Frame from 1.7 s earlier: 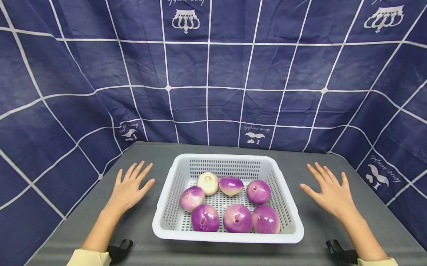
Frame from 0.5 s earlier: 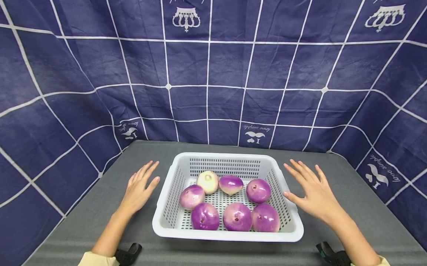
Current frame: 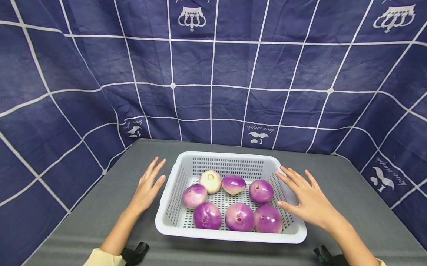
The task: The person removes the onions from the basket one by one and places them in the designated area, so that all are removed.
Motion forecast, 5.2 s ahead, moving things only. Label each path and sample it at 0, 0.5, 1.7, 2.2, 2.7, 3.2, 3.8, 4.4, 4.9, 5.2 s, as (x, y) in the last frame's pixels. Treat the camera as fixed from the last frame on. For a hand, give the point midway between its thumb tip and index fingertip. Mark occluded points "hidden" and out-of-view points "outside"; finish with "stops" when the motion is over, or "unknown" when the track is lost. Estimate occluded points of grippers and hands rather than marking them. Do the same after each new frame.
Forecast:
purple onion with pale patch: (268, 219) (268, 219) (264, 219) (263, 218) (267, 207) (278, 190) (294, 173) (302, 170) (300, 181) (301, 181)
left hand: (160, 170) (165, 171) (174, 183) (176, 189) stops
right hand: (276, 190) (267, 197) (257, 222) (257, 221) (262, 210) (278, 190) (295, 172) (304, 169) (302, 178) (303, 178)

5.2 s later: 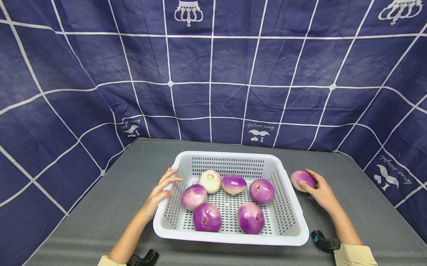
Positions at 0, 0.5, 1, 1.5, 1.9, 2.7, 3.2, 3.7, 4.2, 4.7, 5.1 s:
purple onion with pale patch: (303, 180) (299, 177) (293, 175) stops
right hand: (305, 177) (305, 177) (310, 170) (307, 163) (300, 163) (272, 174) (261, 182) (253, 191) (255, 198) (256, 196) (256, 193)

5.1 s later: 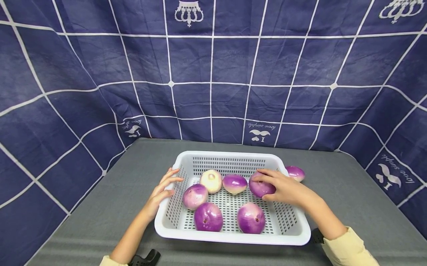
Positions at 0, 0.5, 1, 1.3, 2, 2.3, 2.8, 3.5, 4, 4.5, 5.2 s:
purple onion: (262, 185) (271, 181) (289, 173) (313, 164) (321, 176) (318, 179) stops
right hand: (257, 192) (267, 188) (289, 175) (313, 165) (322, 174) (320, 177) (322, 177) (325, 166) (319, 159) (294, 167) (256, 198)

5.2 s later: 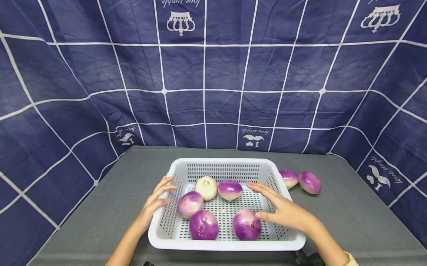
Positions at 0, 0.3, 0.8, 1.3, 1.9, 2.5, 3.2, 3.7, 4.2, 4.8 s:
large purple onion: (247, 225) (247, 225) (247, 225) (246, 226) (244, 221) (258, 199) (288, 175) (305, 168) (325, 164) (336, 176)
right hand: (251, 203) (243, 213) (241, 226) (245, 230) (241, 221) (259, 198) (291, 175) (307, 170) (329, 164) (341, 177)

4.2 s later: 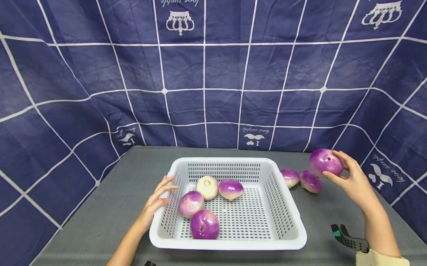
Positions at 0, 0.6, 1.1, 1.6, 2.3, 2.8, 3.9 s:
large purple onion: (326, 163) (337, 175) (332, 179) (333, 182) stops
right hand: (330, 163) (343, 176) (340, 181) (341, 180) (342, 170) (326, 159) (264, 182)

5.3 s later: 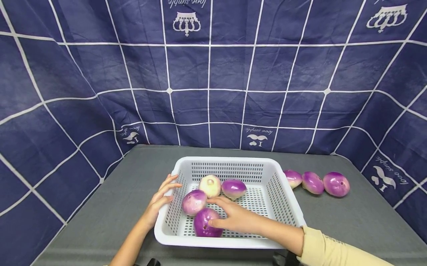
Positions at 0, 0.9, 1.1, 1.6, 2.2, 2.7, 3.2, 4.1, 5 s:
deep purple onion: (207, 223) (206, 223) (207, 224) (209, 220) (227, 200) (270, 184) (295, 182) (303, 192) (302, 199)
right hand: (204, 214) (204, 224) (204, 226) (205, 221) (229, 201) (280, 188) (306, 186) (311, 192) (310, 194)

